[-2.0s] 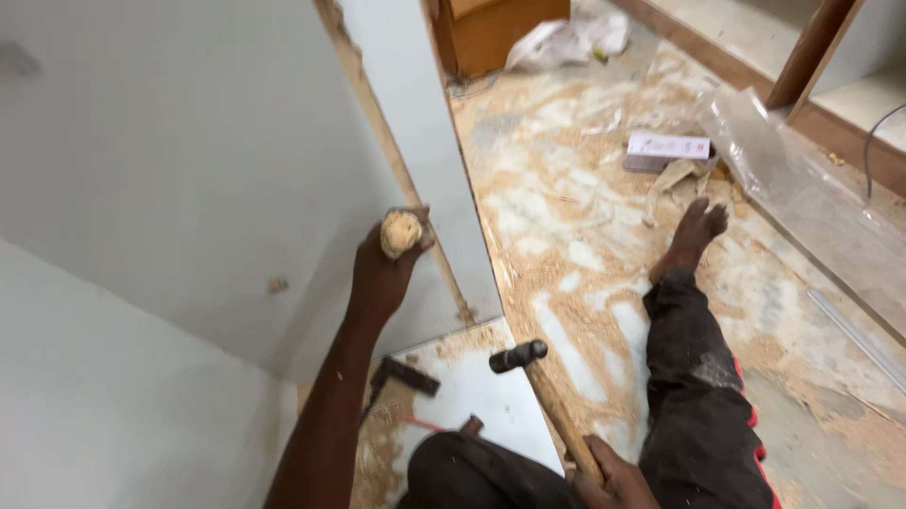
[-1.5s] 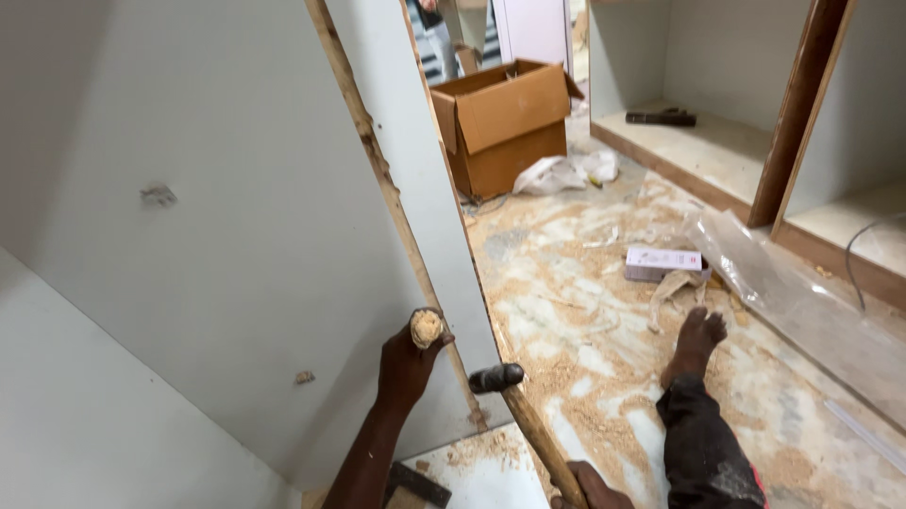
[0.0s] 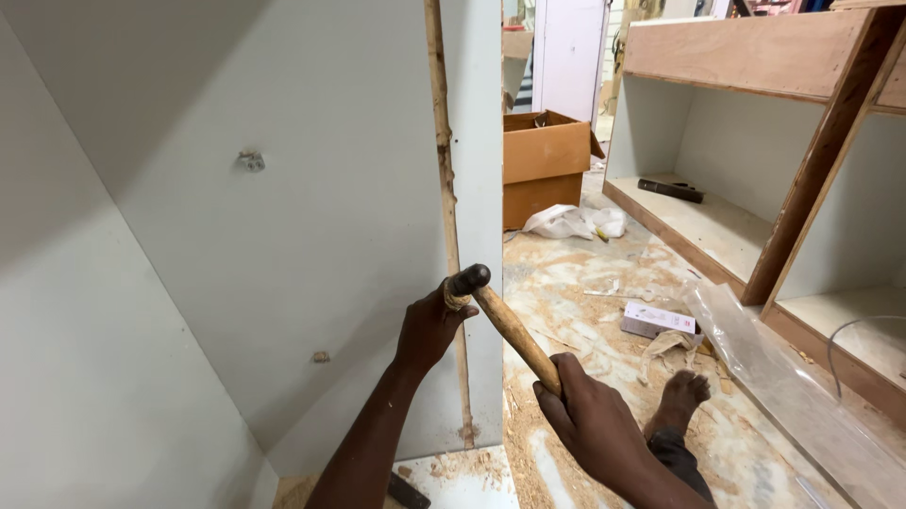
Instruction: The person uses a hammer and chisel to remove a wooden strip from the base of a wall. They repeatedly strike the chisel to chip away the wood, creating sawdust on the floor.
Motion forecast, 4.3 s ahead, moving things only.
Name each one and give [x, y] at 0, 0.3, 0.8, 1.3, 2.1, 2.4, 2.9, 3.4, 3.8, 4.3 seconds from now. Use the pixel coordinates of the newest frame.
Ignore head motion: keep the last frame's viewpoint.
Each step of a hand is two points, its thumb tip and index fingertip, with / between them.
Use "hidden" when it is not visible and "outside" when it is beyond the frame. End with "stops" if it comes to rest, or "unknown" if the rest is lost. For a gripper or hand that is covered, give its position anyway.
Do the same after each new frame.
ball-peen hammer with wooden handle: [524, 346] [523, 352] [521, 351] [538, 387] [561, 331] [559, 324] [552, 276] [524, 284] [521, 441] outside
wooden-handled chisel with green blade: [454, 298] [461, 311] [455, 309] [451, 331] [452, 203] [452, 209] [458, 214] [449, 228] [423, 349] [417, 508]
left hand: [478, 310]/[463, 291] [477, 314]/[465, 300] [477, 318]/[464, 299] [467, 338]/[457, 325] [474, 224]/[457, 197] [474, 230]/[458, 200] [478, 235]/[461, 203] [469, 248]/[454, 225] [426, 362]/[420, 344] [412, 508]/[422, 492]
right hand: [537, 393]/[555, 386] [538, 397]/[551, 383] [536, 390]/[551, 381] [553, 425]/[567, 430] [565, 368]/[572, 366] [556, 346]/[563, 349] [550, 307]/[563, 300] [528, 309]/[546, 312] [535, 468]/[538, 469] outside

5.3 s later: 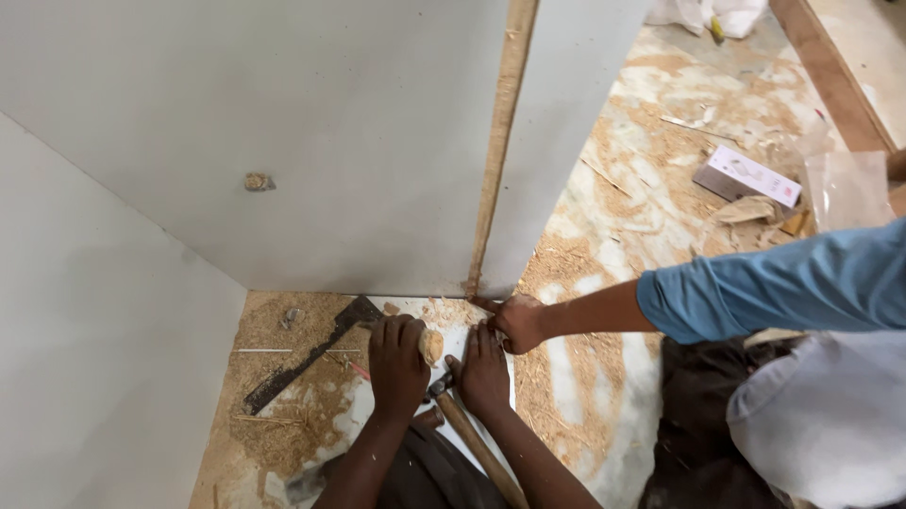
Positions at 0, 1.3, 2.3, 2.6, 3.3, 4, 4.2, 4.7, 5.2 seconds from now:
ball-peen hammer with wooden handle: [474, 441] [474, 441] [474, 441] [474, 441] [491, 427] [569, 472] [577, 396] [578, 403] [581, 406]
wooden-handled chisel with green blade: [416, 341] [500, 363] [488, 331] [487, 328] [493, 326] stops
left hand: [418, 344]/[420, 325] [494, 382]/[509, 358] [483, 323]/[496, 326] [479, 321]/[490, 324] [482, 310]/[497, 316] stops
right hand: [449, 359]/[476, 328] [522, 370]/[506, 384] [489, 355]/[492, 334] [475, 352]/[486, 314] [502, 455]/[516, 448] [585, 468]/[590, 431] [576, 419]/[595, 395] [582, 419]/[596, 391] [582, 422]/[600, 400]

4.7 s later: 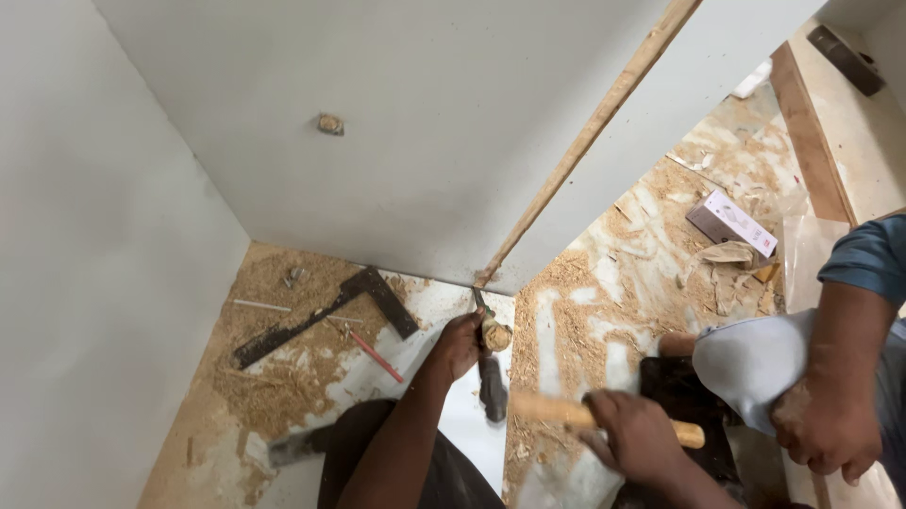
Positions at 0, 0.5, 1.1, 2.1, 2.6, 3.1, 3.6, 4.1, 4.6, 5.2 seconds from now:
ball-peen hammer with wooden handle: [580, 416] [582, 420] [576, 456] [582, 461] [592, 416] [592, 451] [597, 395] [582, 437] [584, 446] [578, 408]
left hand: [479, 308]/[493, 316] [484, 312]/[494, 317] [495, 319]/[497, 328] [494, 324]/[498, 330] [494, 323]/[499, 329] [495, 322]/[498, 329] [495, 321]/[498, 330] [490, 324]/[494, 331] [488, 319]/[490, 322] [486, 316]/[490, 323]
right hand: [577, 433]/[592, 407] [578, 436]/[594, 417] [574, 466]/[593, 455] [579, 475]/[598, 457] [581, 435]/[599, 417] [587, 443]/[603, 418] [584, 412]/[605, 398] [571, 448]/[596, 441] [573, 459]/[598, 447] [567, 430]/[588, 412]

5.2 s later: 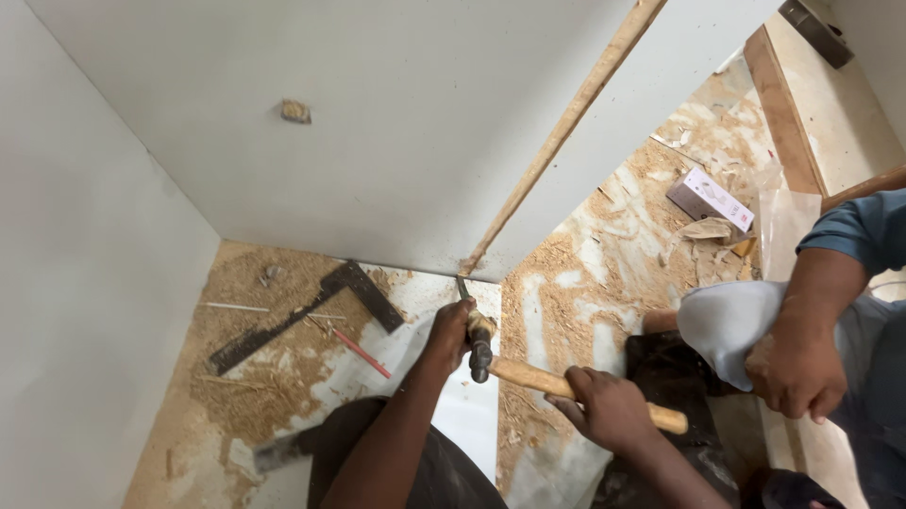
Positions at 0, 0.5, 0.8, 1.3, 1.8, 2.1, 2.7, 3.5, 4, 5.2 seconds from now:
ball-peen hammer with wooden handle: [566, 389] [568, 412] [562, 410] [598, 429] [577, 444] [583, 454] [605, 462] [592, 456] [582, 432] [587, 425]
wooden-handled chisel with green blade: [473, 314] [475, 315] [470, 314] [470, 328] [474, 339] [472, 341] [471, 344] [473, 347] [470, 345] [467, 340]
left hand: [471, 301]/[475, 308] [472, 300]/[478, 306] [469, 301]/[476, 307] [480, 314]/[476, 324] [485, 336]/[474, 335] [482, 338]/[467, 331] [482, 342]/[466, 333] [482, 344]/[468, 339] [480, 341]/[470, 335] [472, 333]/[467, 336]
right hand: [555, 413]/[576, 394] [557, 412]/[579, 396] [554, 422]/[575, 428] [604, 455]/[608, 483] [581, 476]/[581, 496] [584, 478]/[591, 503] [593, 470]/[609, 477] [581, 477]/[591, 449] [576, 452]/[586, 429] [575, 437]/[593, 419]

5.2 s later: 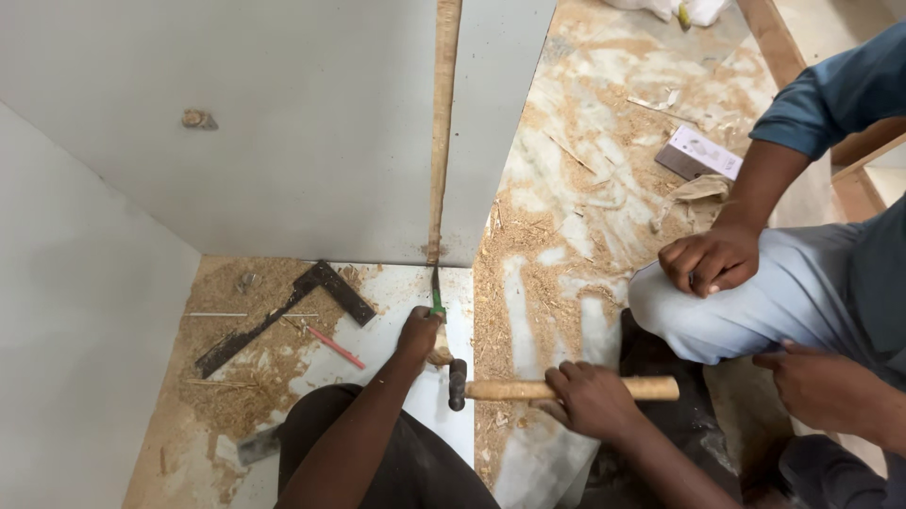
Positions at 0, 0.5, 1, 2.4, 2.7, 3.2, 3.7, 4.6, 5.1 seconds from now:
ball-peen hammer with wooden handle: [549, 390] [543, 415] [550, 408] [543, 401] [540, 395] [537, 388] [534, 403] [570, 399] [559, 392]
wooden-handled chisel with green blade: [439, 321] [439, 318] [437, 313] [442, 304] [443, 303] [448, 305] [446, 305] [465, 310] [449, 306]
left hand: [442, 314]/[441, 317] [446, 314]/[434, 312] [438, 308]/[442, 310] [442, 299]/[442, 308] [440, 300]/[444, 305] [447, 301]/[449, 308] [446, 300]/[446, 307] [465, 306]/[457, 309] [449, 298]/[444, 304]
right hand: [536, 403]/[557, 384] [526, 427]/[554, 413] [534, 419]/[567, 416] [523, 414]/[551, 398] [528, 414]/[546, 387] [525, 404]/[540, 377] [527, 406]/[542, 374] [555, 410]/[582, 396] [540, 405]/[568, 391]

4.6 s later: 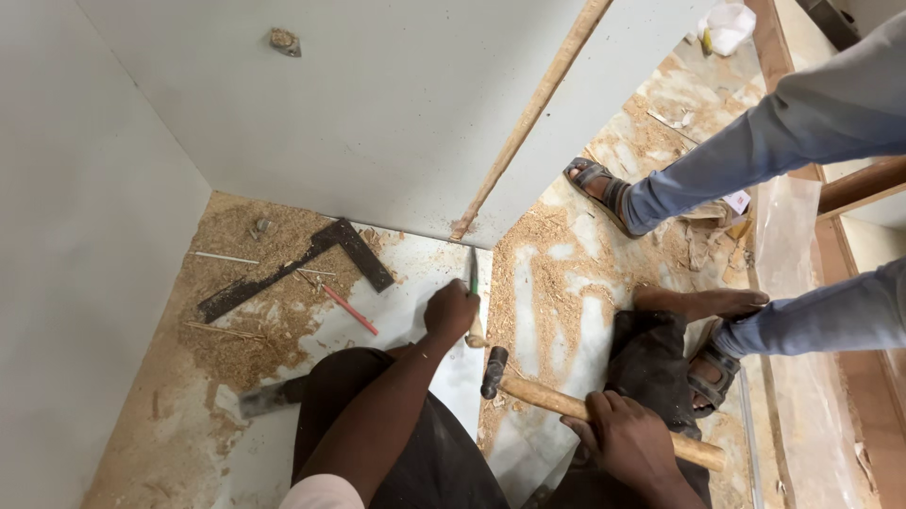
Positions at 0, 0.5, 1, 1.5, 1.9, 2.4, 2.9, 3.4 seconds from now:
ball-peen hammer with wooden handle: [583, 411] [573, 403] [560, 393] [539, 367] [549, 371] [546, 382] [494, 421] [492, 417]
wooden-handled chisel with green blade: [473, 301] [457, 294] [451, 296] [451, 296] [454, 296] [475, 300] [453, 234] [474, 232]
left hand: [474, 298]/[464, 298] [459, 287]/[451, 291] [453, 285]/[449, 292] [452, 287]/[448, 294] [453, 290]/[452, 296] [486, 292]/[485, 284] [476, 250]/[449, 239] [486, 245]/[474, 224]
right hand: [568, 420]/[594, 410] [554, 414]/[581, 403] [541, 403]/[567, 391] [524, 394]/[546, 373] [527, 384]/[551, 371] [541, 400]/[539, 424] [477, 414]/[488, 426] [474, 411]/[482, 425]

